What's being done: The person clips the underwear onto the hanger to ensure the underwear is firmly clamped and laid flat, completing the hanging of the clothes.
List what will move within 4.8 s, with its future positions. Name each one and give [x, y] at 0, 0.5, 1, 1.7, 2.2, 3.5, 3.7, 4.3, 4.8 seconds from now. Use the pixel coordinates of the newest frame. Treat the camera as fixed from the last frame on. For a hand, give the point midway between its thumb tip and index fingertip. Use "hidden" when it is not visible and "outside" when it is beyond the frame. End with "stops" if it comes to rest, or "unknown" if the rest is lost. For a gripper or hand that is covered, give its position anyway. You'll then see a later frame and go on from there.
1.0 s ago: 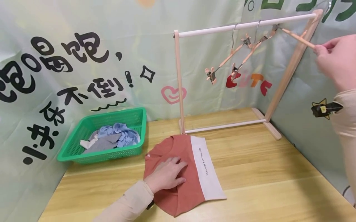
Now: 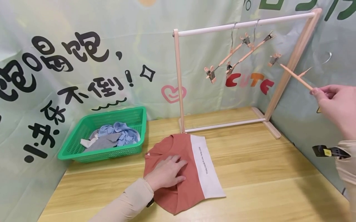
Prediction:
wooden clip hanger: [293, 75] [281, 93] [264, 104] [248, 116] [236, 128] [222, 151] [222, 154] [219, 157] [218, 158]
left hand: [189, 172] [189, 172] [189, 172] [188, 171] [189, 172] [189, 171] [189, 172] [194, 174] [211, 193]

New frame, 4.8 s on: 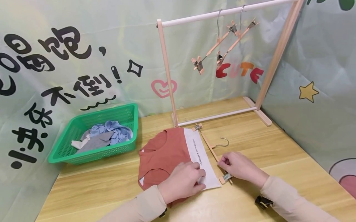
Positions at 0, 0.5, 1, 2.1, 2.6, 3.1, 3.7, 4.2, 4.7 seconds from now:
left hand: [206, 185] [211, 190] [211, 188] [210, 189] [210, 190] [210, 190] [209, 188] [210, 186] [213, 182]
right hand: [223, 167] [233, 175] [234, 177] [232, 179] [234, 182] [236, 179] [232, 173] stops

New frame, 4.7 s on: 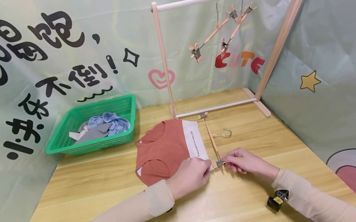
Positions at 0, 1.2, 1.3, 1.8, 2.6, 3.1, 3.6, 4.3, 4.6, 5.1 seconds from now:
rust-red underwear with white waistband: [174, 152] [174, 153] [174, 153] [174, 154] [174, 153] [175, 157] [175, 157] [177, 160] stops
left hand: [210, 173] [212, 174] [213, 174] [213, 175] [208, 177] [195, 161] [189, 138] [195, 124] [198, 124] [199, 125]
right hand: [230, 165] [226, 166] [226, 167] [226, 168] [226, 171] [228, 172] [230, 172] [229, 148] [223, 132] [215, 122]

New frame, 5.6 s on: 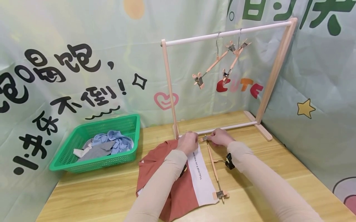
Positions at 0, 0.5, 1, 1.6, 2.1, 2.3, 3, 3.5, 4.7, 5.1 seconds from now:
left hand: [200, 143] [199, 140] [199, 141] [198, 140] [198, 138] [199, 138] [200, 136] [199, 135] [195, 147] [178, 162]
right hand: [213, 140] [210, 138] [209, 140] [209, 139] [209, 138] [209, 138] [208, 138] [207, 138] [208, 139] [217, 161]

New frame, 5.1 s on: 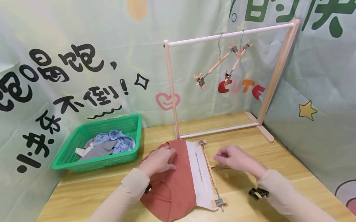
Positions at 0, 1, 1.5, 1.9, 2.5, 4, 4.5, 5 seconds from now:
wooden clip hanger: [210, 168] [212, 168] [211, 164] [209, 155] [213, 140] [226, 122] [239, 113] [252, 106]
rust-red underwear with white waistband: [179, 178] [179, 178] [180, 177] [182, 176] [191, 170] [216, 156] [229, 147] [241, 142]
left hand: [179, 162] [170, 171] [170, 171] [170, 171] [176, 167] [180, 110] stops
right hand: [218, 161] [222, 182] [216, 176] [216, 167] [222, 153] [239, 134] [251, 125] [264, 117]

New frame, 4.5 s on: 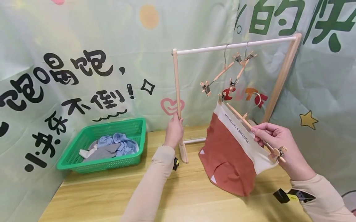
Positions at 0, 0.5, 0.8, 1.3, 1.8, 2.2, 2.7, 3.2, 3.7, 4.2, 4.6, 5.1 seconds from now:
wooden clip hanger: [243, 120] [256, 113] [264, 107] [270, 88] [273, 71] [271, 62] [270, 62] [273, 67] [282, 65] [275, 59] [269, 63] [271, 66]
rust-red underwear with white waistband: [234, 152] [246, 147] [255, 138] [265, 121] [265, 106] [265, 98] [268, 98] [266, 103] [277, 103] [269, 96] [266, 99] [268, 101]
right hand: [255, 132] [268, 124] [274, 116] [279, 95] [278, 74] [280, 65] [281, 66] [283, 69] [292, 68] [286, 62] [280, 65] [283, 69]

